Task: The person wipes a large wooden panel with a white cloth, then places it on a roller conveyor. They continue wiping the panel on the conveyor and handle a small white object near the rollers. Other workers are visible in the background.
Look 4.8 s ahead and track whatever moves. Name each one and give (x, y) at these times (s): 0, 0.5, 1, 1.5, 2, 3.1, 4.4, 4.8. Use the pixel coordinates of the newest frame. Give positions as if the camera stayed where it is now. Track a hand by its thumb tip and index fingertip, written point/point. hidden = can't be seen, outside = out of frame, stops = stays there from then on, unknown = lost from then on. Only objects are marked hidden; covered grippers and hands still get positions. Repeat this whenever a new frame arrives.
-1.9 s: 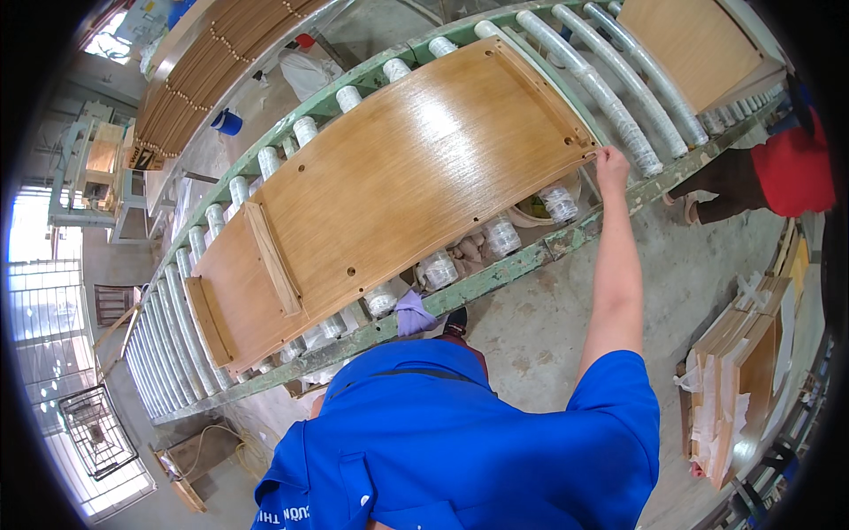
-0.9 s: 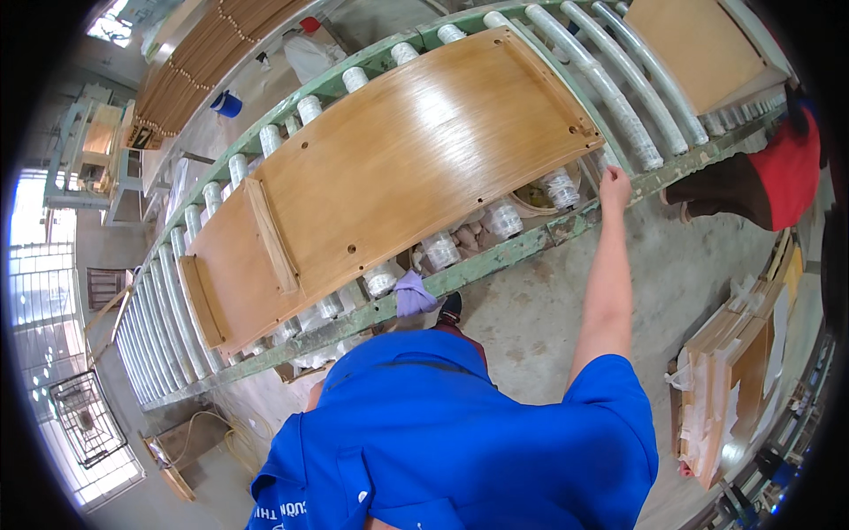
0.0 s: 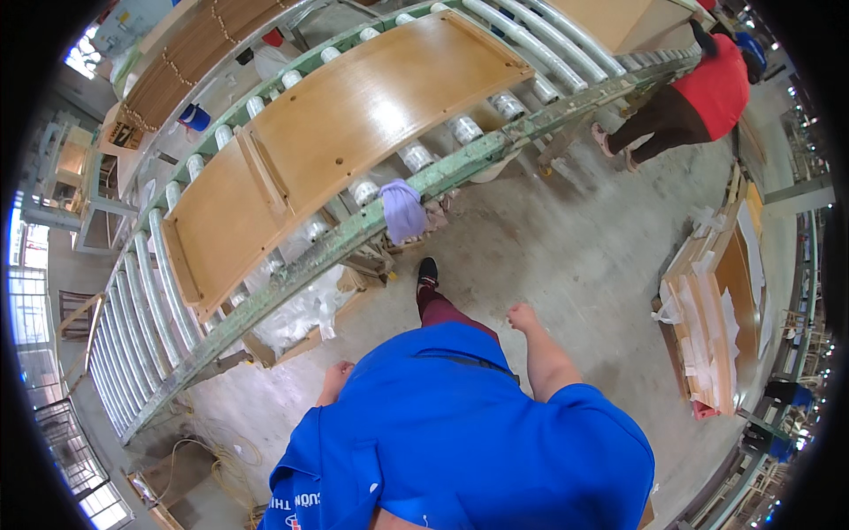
left hand: (356, 363)/(354, 363) (378, 413)/(379, 415) (443, 392)/(444, 390) (459, 401)/(457, 401) (544, 352)/(532, 355) (543, 355)/(535, 360) (479, 239)/(465, 234) (420, 211)/(423, 201)
right hand: (508, 312)/(507, 316) (485, 317)/(488, 319) (550, 299)/(552, 299) (550, 306)/(548, 307) (535, 342)/(529, 340) (551, 359)/(553, 356) (501, 243)/(498, 249) (529, 238)/(528, 237)

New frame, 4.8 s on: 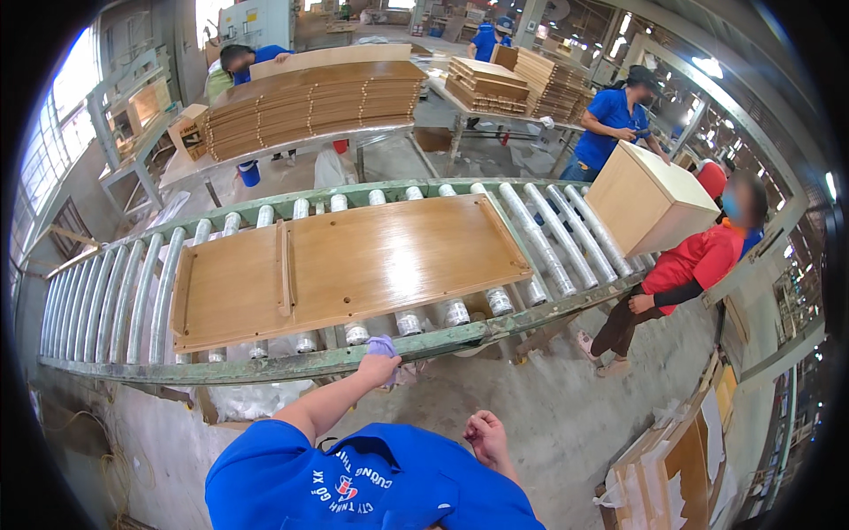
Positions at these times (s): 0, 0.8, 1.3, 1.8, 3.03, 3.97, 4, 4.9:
purple cloth: (383, 355) (398, 351) (451, 403) (435, 401) (453, 378) (468, 395) (469, 396) (496, 391)
left hand: (393, 368)/(398, 361) (410, 356)/(403, 352) (454, 401)/(437, 390) (439, 405)/(436, 407) (476, 373)/(480, 377) (448, 395)/(442, 381) (447, 396)/(442, 381) (483, 385)/(472, 373)
right hand: (474, 417)/(473, 416) (456, 405)/(455, 406) (463, 396)/(460, 394) (448, 398)/(449, 394) (451, 404)/(451, 393) (440, 403)/(438, 392) (440, 403)/(438, 393) (475, 395)/(482, 390)

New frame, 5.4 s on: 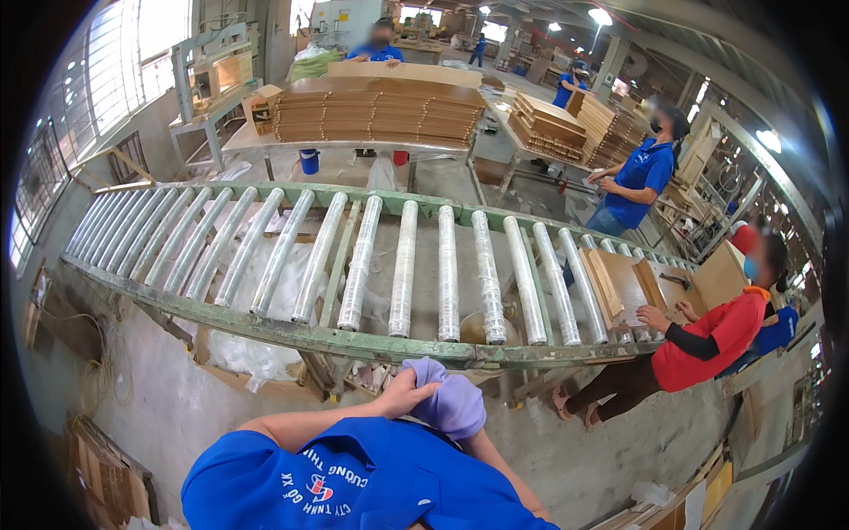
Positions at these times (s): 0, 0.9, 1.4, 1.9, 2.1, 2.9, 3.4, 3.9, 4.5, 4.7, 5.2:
purple cloth: (448, 399) (364, 375) (307, 343) (257, 270) (273, 328) (279, 335) hidden hidden hidden hidden hidden
left hand: (439, 386)/(440, 380) (379, 372)/(376, 373) (328, 336)/(335, 322) (277, 293)/(273, 288) (280, 374)/(278, 360) (373, 388)/(364, 384) (467, 478)/(459, 463) (496, 463)/(491, 453) (608, 467)/(603, 460) (631, 465)/(626, 460) (642, 449)/(636, 446)
right hand: (430, 396)/(438, 397) (381, 371)/(374, 360) (383, 398)/(384, 377) (365, 414)/(368, 399) (367, 416)/(371, 403) (422, 487)/(423, 491) outside outside outside outside outside

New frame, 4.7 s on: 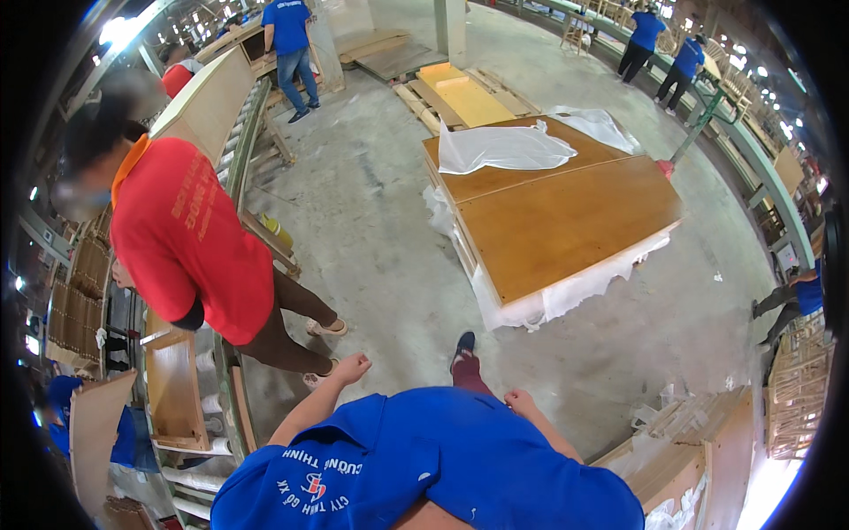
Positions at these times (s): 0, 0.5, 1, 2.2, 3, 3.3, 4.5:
large white foam sheet: (501, 148) (501, 148) (501, 148) (494, 121) (519, 127) (541, 131) (483, 68)
narrow white foam sheet: (597, 127) (597, 127) (597, 127) (597, 127) (597, 127) (597, 127) (491, 87)
left hand: (374, 362)/(369, 363) (352, 334)/(349, 343) (327, 264)/(324, 272) (363, 120)/(359, 124) (425, 82)/(422, 84) (444, 70)/(441, 73) (455, 66)/(452, 70)
right hand: (504, 395)/(504, 397) (503, 252)/(505, 256) (445, 186)/(444, 185) (442, 128)/(442, 131) (527, 120)/(527, 128) (563, 122)/(564, 133) (564, 117)/(572, 121)

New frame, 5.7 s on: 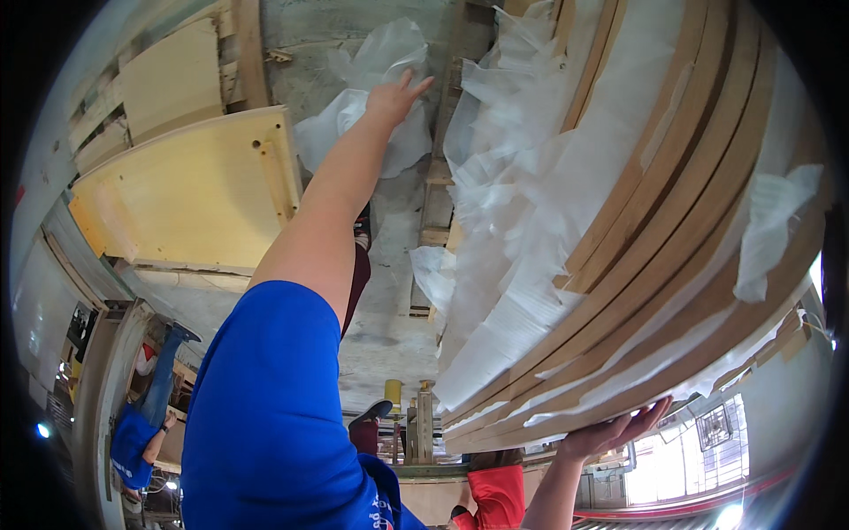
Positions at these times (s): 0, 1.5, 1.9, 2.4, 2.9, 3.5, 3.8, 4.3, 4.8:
large white foam sheet: (348, 132) (384, 457) (410, 493) (466, 497) (531, 490) (583, 463) (577, 441) (591, 426) (629, 410)
left hand: (400, 105)/(432, 78) (397, 459)/(404, 448) (438, 500)/(430, 498) (460, 509)/(466, 499) (525, 493)/(529, 485) (573, 469)/(578, 465) (598, 459)/(601, 451) (629, 419)/(631, 412) (637, 409)/(637, 403)
right hand: (616, 425)/(658, 402) (400, 458)/(408, 447) (409, 492)/(420, 479) (470, 495)/(474, 491) (511, 491)/(519, 482) (578, 464)/(583, 456) (574, 444)/(576, 438) (595, 423)/(597, 419) (628, 410)/(632, 408)

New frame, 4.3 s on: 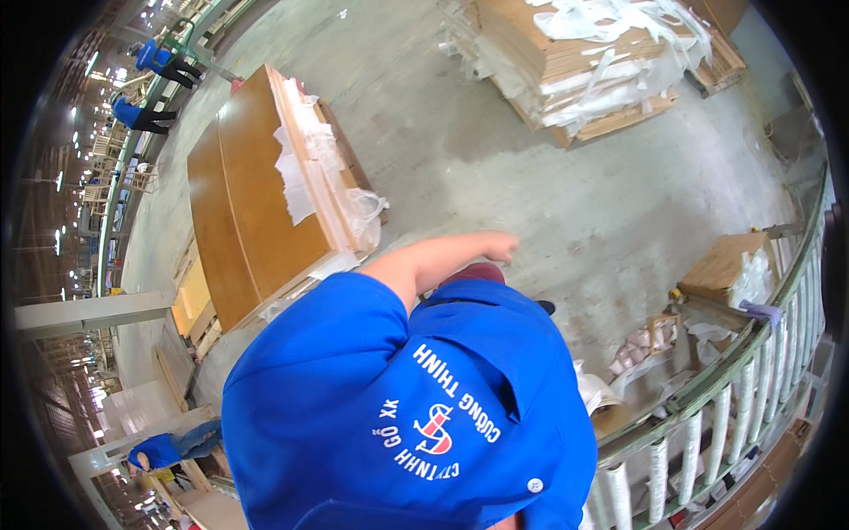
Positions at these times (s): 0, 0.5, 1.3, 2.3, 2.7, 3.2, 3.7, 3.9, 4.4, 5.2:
large white foam sheet: (590, 388) (665, 301) (711, 298) (743, 285) (747, 271) hidden hidden hidden hidden hidden
left hand: (511, 261)/(514, 254) (534, 242)/(524, 238) (672, 179)/(668, 181) (725, 134)/(721, 136) (742, 171)/(736, 172) (753, 187)/(747, 187) (752, 180)/(747, 182) (752, 175)/(747, 176) (758, 161)/(753, 163) (764, 159)/(760, 157)
right hand: (584, 373)/(594, 369) (659, 301)/(670, 293) (715, 302)/(716, 305) (746, 285)/(744, 293) (746, 266)/(745, 276) (735, 250)/(734, 255) (737, 253)/(734, 256) (741, 258)/(737, 259) (749, 266)/(748, 267) (732, 233)/(729, 236)

